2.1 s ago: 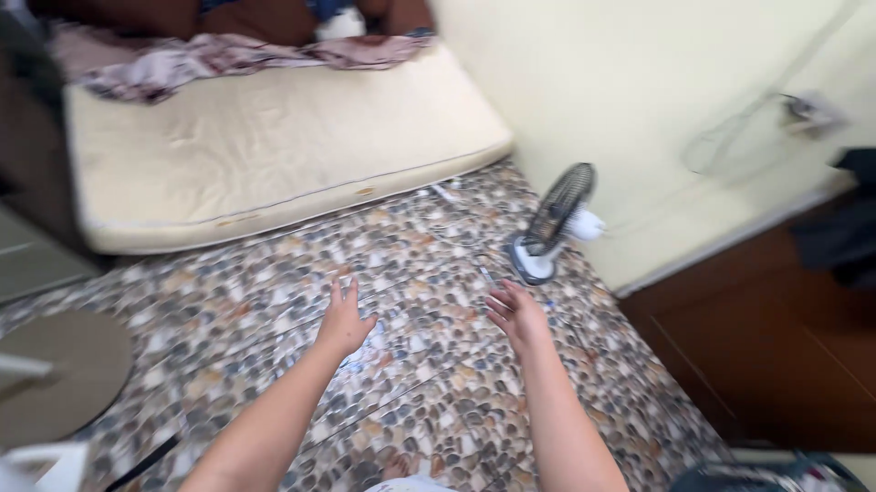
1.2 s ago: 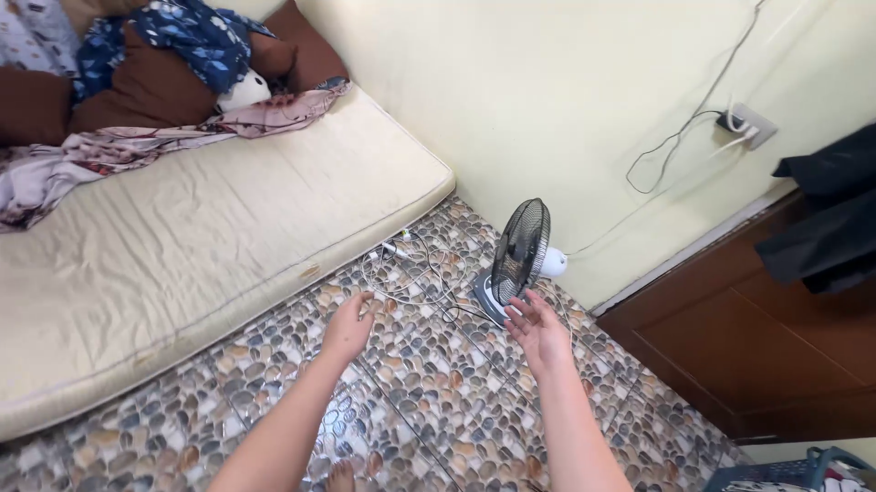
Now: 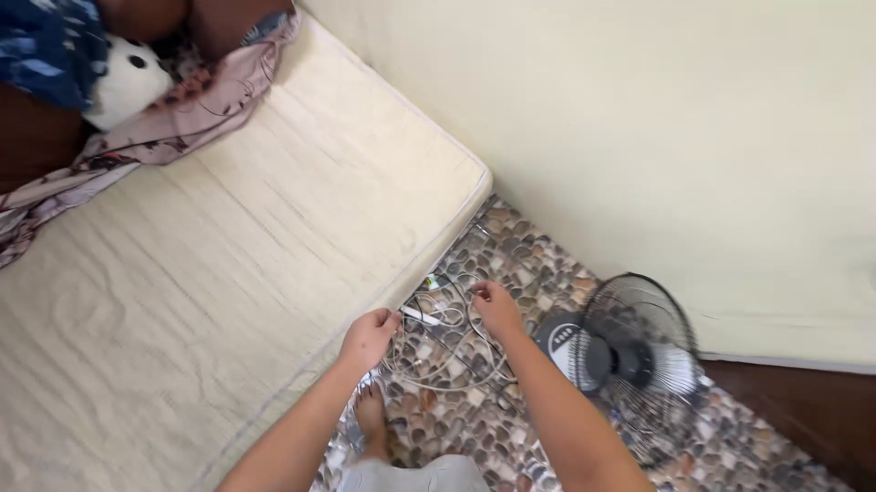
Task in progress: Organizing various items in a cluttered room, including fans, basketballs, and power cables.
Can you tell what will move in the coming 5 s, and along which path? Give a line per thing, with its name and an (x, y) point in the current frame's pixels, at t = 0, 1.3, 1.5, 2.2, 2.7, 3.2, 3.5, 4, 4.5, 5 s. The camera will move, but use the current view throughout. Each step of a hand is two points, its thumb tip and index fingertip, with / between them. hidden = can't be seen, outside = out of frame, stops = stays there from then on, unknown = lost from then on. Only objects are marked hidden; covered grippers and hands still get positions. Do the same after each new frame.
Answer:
small white bottle with green and yellow label: (431, 283) (441, 282) (404, 262) outside hidden hidden hidden hidden hidden hidden
left hand: (398, 316)/(396, 334) (394, 284)/(388, 288) (393, 246)/(389, 250) outside unknown
right hand: (474, 298)/(474, 288) (432, 291)/(433, 287) (410, 281)/(406, 277) (11, 337)/outside unknown

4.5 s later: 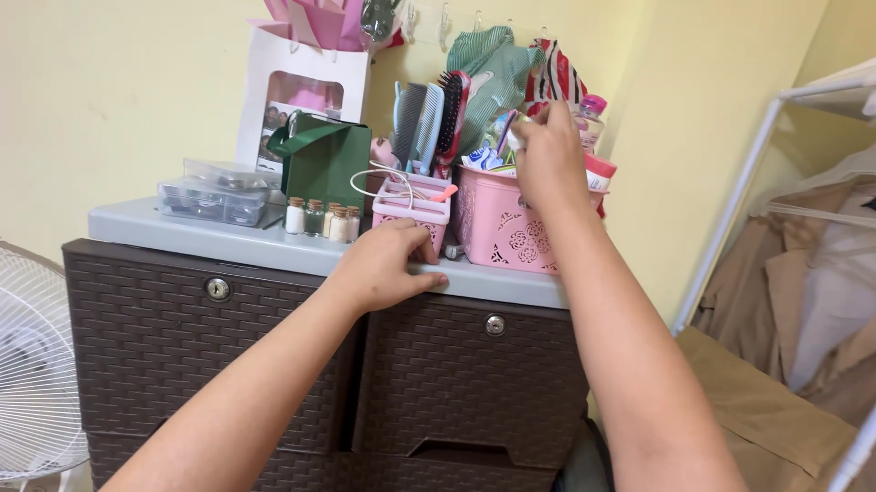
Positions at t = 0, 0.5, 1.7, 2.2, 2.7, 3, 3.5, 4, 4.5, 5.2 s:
right hand: (524, 145)/(514, 122) (506, 140)/(514, 153) unknown

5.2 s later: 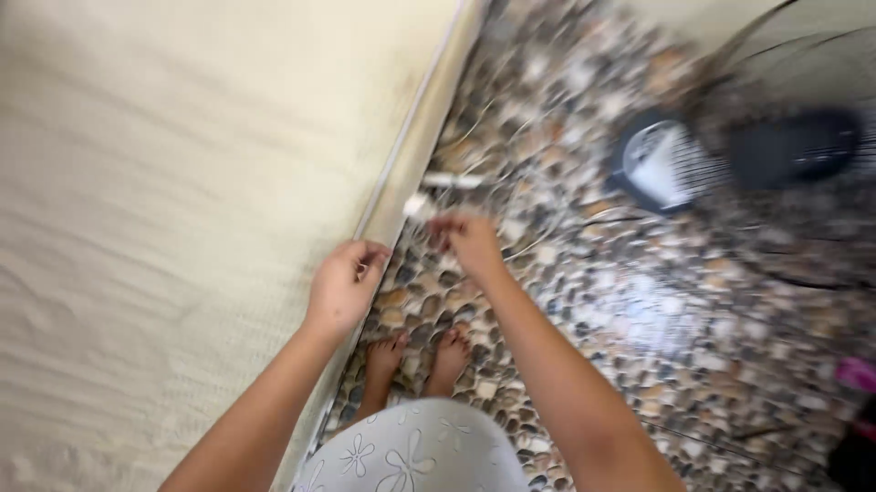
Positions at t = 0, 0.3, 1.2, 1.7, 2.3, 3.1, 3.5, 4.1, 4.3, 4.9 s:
white charger with cable: (420, 209) outside hidden hidden hidden hidden hidden hidden outside outside
left hand: (379, 259)/(384, 253) outside unknown
right hand: (447, 234)/(430, 225) outside/(719, 469) unknown

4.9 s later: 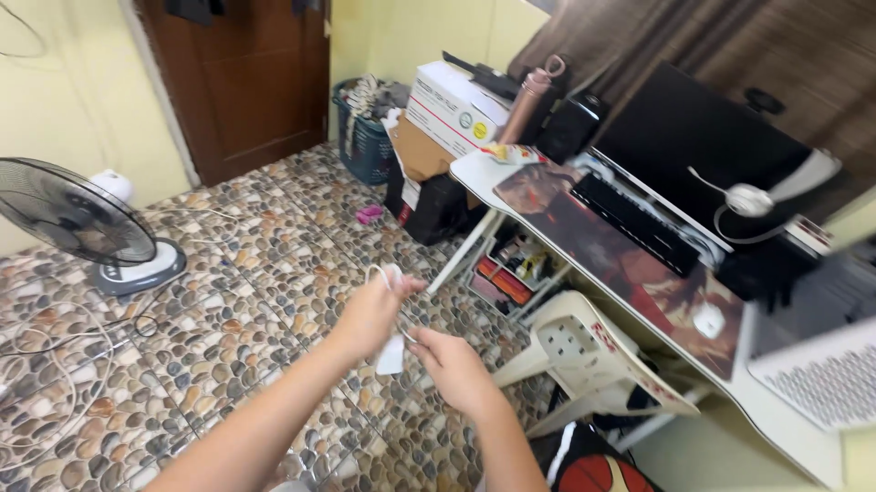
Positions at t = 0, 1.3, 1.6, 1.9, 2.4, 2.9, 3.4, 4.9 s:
white charger with cable: (391, 342) (487, 193) (534, 186) (545, 180) (554, 175) (556, 159) (557, 176) (543, 200)
left hand: (406, 275)/(408, 297) (505, 154)/(490, 173) (542, 150)/(535, 170) (546, 148)/(544, 168) (565, 143)/(558, 163) (559, 143)/(547, 159) (561, 162)/(540, 173) (547, 190)/(545, 195)
right hand: (418, 347)/(410, 333) (525, 173)/(514, 174) (557, 156)/(546, 156) (574, 158)/(561, 158) (555, 169)/(550, 161) (560, 167)/(559, 143) (594, 181)/(590, 178) (556, 189)/(556, 192)

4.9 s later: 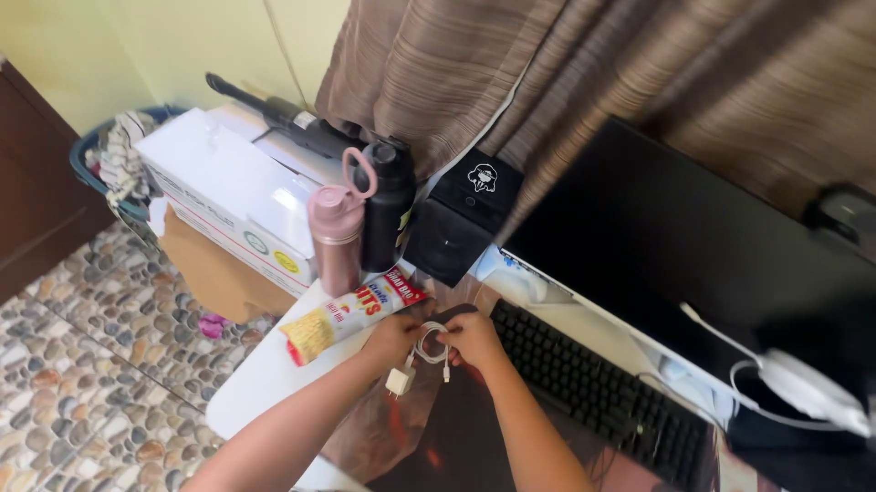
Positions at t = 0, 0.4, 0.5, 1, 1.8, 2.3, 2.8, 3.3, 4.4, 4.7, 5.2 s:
white charger with cable: (422, 355) (468, 304) (468, 300) (470, 307) (462, 300) (463, 305) hidden hidden hidden hidden hidden
left hand: (425, 331)/(427, 334) (457, 311)/(466, 286) (455, 324)/(474, 295) (475, 347)/(459, 312) (455, 339)/(459, 304) (457, 335)/(462, 301) (391, 319)/(391, 299) outside unknown
right hand: (438, 335)/(442, 333) (473, 297)/(482, 291) (476, 292)/(481, 288) (471, 273)/(487, 281) (475, 270)/(492, 283) (469, 279)/(492, 287) (408, 317)/(418, 300) outside unknown

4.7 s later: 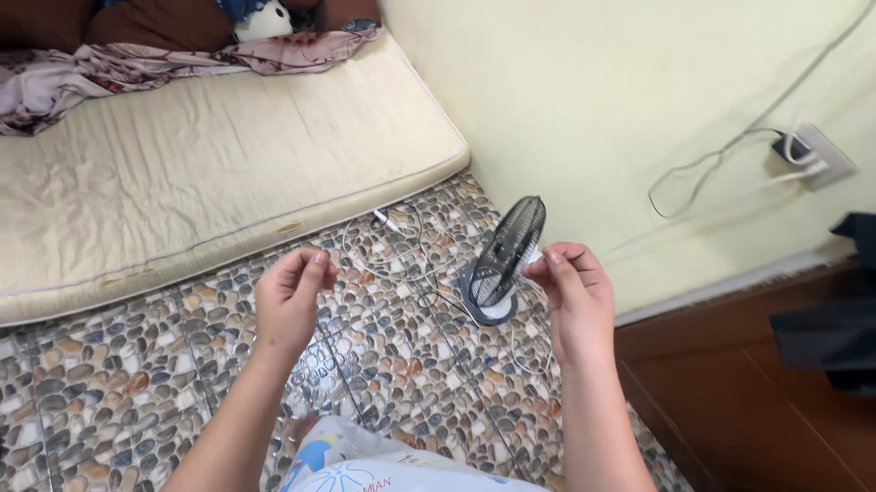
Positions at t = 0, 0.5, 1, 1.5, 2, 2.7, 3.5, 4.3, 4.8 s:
left hand: (321, 258)/(332, 268) (363, 123)/(367, 141) (411, 122)/(407, 141) (396, 121)/(395, 139) (360, 121)/(362, 138) (272, 98)/(277, 116) (296, 105)/(300, 124) (368, 137)/(364, 147) (371, 225)/(368, 227)
right hand: (557, 254)/(551, 253) (529, 165)/(525, 162) (630, 254)/(627, 248) (629, 243)/(626, 239) (601, 221)/(600, 219) (508, 130)/(506, 130) (504, 132)/(500, 129) (458, 145)/(458, 147) (407, 224)/(408, 222)

